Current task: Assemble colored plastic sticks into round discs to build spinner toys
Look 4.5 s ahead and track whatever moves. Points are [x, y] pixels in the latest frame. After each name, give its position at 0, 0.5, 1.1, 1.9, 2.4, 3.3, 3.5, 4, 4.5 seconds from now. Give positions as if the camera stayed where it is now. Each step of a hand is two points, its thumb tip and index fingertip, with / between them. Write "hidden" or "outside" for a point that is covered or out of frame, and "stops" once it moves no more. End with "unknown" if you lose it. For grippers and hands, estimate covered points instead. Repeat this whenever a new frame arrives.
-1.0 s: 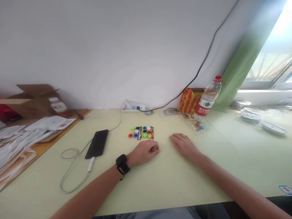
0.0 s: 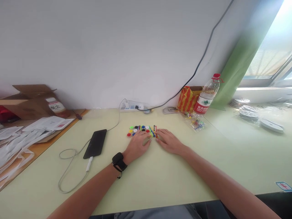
yellow plastic disc: [149, 137] [154, 144] [157, 147] stops
yellow plastic stick: [154, 133] [159, 134] [160, 142] [157, 147] [158, 147] hidden hidden [157, 146] [157, 146]
left hand: [150, 140]/[152, 138] [155, 146]/[157, 146] [154, 141]/[155, 137] [155, 151]/[157, 151] [156, 146]/[155, 137] [145, 138]/[146, 137] [145, 139]/[146, 139] stops
right hand: [157, 140]/[154, 134] [161, 137]/[157, 137] [158, 144]/[156, 142] [162, 149]/[161, 152] [165, 146]/[164, 141] [168, 135]/[172, 139] [167, 130]/[171, 134] [153, 129]/[151, 131] [157, 125]/[155, 128]

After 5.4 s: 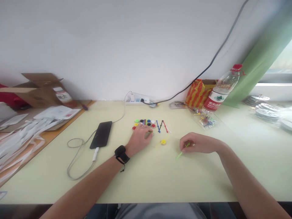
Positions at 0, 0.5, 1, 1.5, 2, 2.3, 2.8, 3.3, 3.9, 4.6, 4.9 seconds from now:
yellow plastic disc: [163, 142] [163, 142] [161, 130] stops
yellow plastic stick: [163, 141] [163, 141] [162, 129] [161, 127] stops
green plastic disc: [148, 133] [146, 133] [145, 131] [162, 145] stops
green plastic stick: [182, 152] [176, 140] [166, 136] [171, 135] [161, 140] stops
left hand: [152, 133]/[153, 134] [150, 133]/[152, 132] [150, 131]/[151, 131] [161, 143]/[164, 138] [161, 146]/[164, 139] [162, 145]/[162, 142] [162, 146]/[161, 146] [162, 146]/[160, 143] [154, 130]/[154, 133] stops
right hand: [184, 152]/[184, 155] [176, 142]/[176, 139] [171, 137]/[175, 136] [177, 135]/[176, 136] [167, 141]/[163, 142] [167, 142]/[163, 144] [169, 144]/[165, 149] [167, 141]/[164, 133] [175, 129]/[184, 145] [169, 123]/[170, 126] [164, 127]/[167, 127]

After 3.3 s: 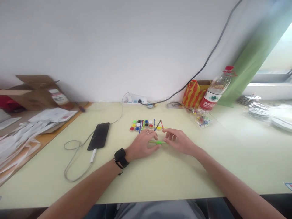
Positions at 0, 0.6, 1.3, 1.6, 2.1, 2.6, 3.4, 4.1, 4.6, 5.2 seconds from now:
green plastic disc: [159, 142] [159, 143] [159, 143] [159, 143] [159, 143] [159, 143] [159, 143] [164, 129] stops
green plastic stick: [159, 142] [159, 142] [159, 142] [159, 142] [159, 142] [159, 142] [159, 142] [164, 128] stops
red plastic disc: [151, 126] [151, 126] [151, 126] [151, 126] [151, 126] [151, 126] [151, 126] [151, 126] [151, 130] [160, 141]
red plastic stick: [162, 126] [162, 126] [162, 126] [163, 127] [172, 112] [180, 150] [165, 146] [167, 132] [170, 132] [165, 139]
left hand: [160, 146]/[158, 143] [152, 130]/[152, 133] [150, 129]/[151, 132] [150, 129]/[151, 132] [150, 129]/[150, 132] [149, 127]/[150, 129] [147, 126]/[148, 128] [149, 131]/[152, 124] [150, 134]/[153, 127] [157, 140]/[159, 133]
right hand: [165, 141]/[162, 133] [172, 128]/[180, 143] [166, 123]/[168, 126] [162, 127]/[165, 127] [172, 111]/[174, 112] [186, 149]/[185, 150] [171, 146]/[174, 148] [172, 135]/[175, 138] [176, 136]/[177, 138] [167, 140]/[170, 142]

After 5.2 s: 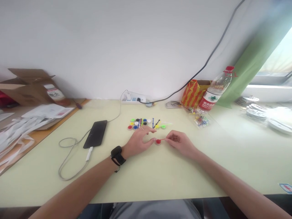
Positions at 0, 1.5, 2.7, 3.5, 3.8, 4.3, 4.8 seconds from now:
red plastic disc: [158, 141] [159, 143] [158, 142] [158, 142] [158, 142] [158, 142] [158, 135]
red plastic stick: [163, 139] [163, 141] [158, 141] [158, 141] [158, 141] [158, 141] [158, 134]
white plastic stick: [166, 123] [166, 123] [171, 124] [177, 132] [185, 148] [169, 147] [161, 139]
left hand: [155, 139]/[157, 133] [160, 148]/[159, 146] [150, 132]/[153, 128] [147, 126]/[149, 125] stops
right hand: [165, 140]/[168, 142] [165, 143]/[167, 145] [179, 127]/[176, 124] [183, 132]/[181, 133] [179, 139]/[178, 143] [174, 144]/[174, 144] [167, 141]/[171, 142]

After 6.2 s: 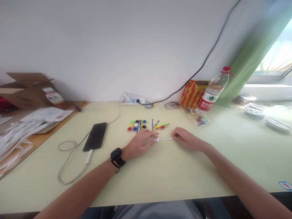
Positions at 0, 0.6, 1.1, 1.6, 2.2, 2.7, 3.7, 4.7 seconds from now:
white plastic stick: [167, 139] [160, 136] [160, 139] [162, 139] [163, 140] [162, 140] [160, 140] [160, 140]
blue plastic stick: [152, 124] [152, 124] [152, 124] [152, 124] [153, 123] [171, 119] [182, 128] [172, 146]
black plastic stick: [156, 124] [156, 124] [156, 124] [156, 124] [155, 124] [171, 119] [183, 127] [173, 145]
left hand: [155, 140]/[159, 136] [156, 141]/[160, 134] [157, 144]/[163, 141] [158, 145]/[162, 144] [160, 147]/[161, 145] [159, 146]/[161, 144] [154, 138]/[158, 131] [150, 133]/[152, 126]
right hand: [175, 138]/[176, 140] [164, 137]/[164, 139] [166, 140]/[165, 143] [166, 138]/[165, 139] [156, 126]/[152, 125] [175, 120]/[174, 120] [183, 124]/[183, 126] [174, 146]/[172, 145]

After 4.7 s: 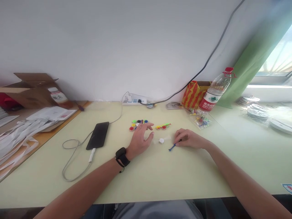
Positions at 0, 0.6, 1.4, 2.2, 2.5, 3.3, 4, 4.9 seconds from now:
white plastic disc: [162, 141] [159, 136] [158, 134] [156, 130] [160, 126] [164, 123] stops
white plastic stick: [162, 140] [159, 135] [158, 133] [156, 129] [160, 125] [166, 122] stops
blue plastic stick: [174, 146] [167, 138] [163, 137] [161, 134] [164, 130] [167, 130] stops
black plastic stick: [174, 145] [167, 139] [163, 139] [161, 139] [164, 132] [166, 135] [170, 136] [162, 142]
blue plastic disc: [146, 122] [146, 122] [146, 122] [149, 125] [151, 128] [160, 138] [157, 130] [157, 130]
black plastic disc: [146, 127] [146, 127] [146, 127] hidden hidden [153, 139] [155, 142] [160, 143]
left hand: [152, 133]/[154, 126] [152, 131]/[154, 126] [141, 125]/[146, 122] [145, 131]/[153, 129] [148, 132]/[154, 132] [156, 141]/[161, 139] [160, 146]/[157, 144] [163, 149]/[166, 145]
right hand: [176, 146]/[174, 146] [171, 141]/[172, 141] [168, 138]/[168, 139] [168, 138]/[161, 137] [169, 134]/[163, 132] [170, 137]/[170, 138] [173, 136]/[172, 139] [164, 143]/[162, 145]

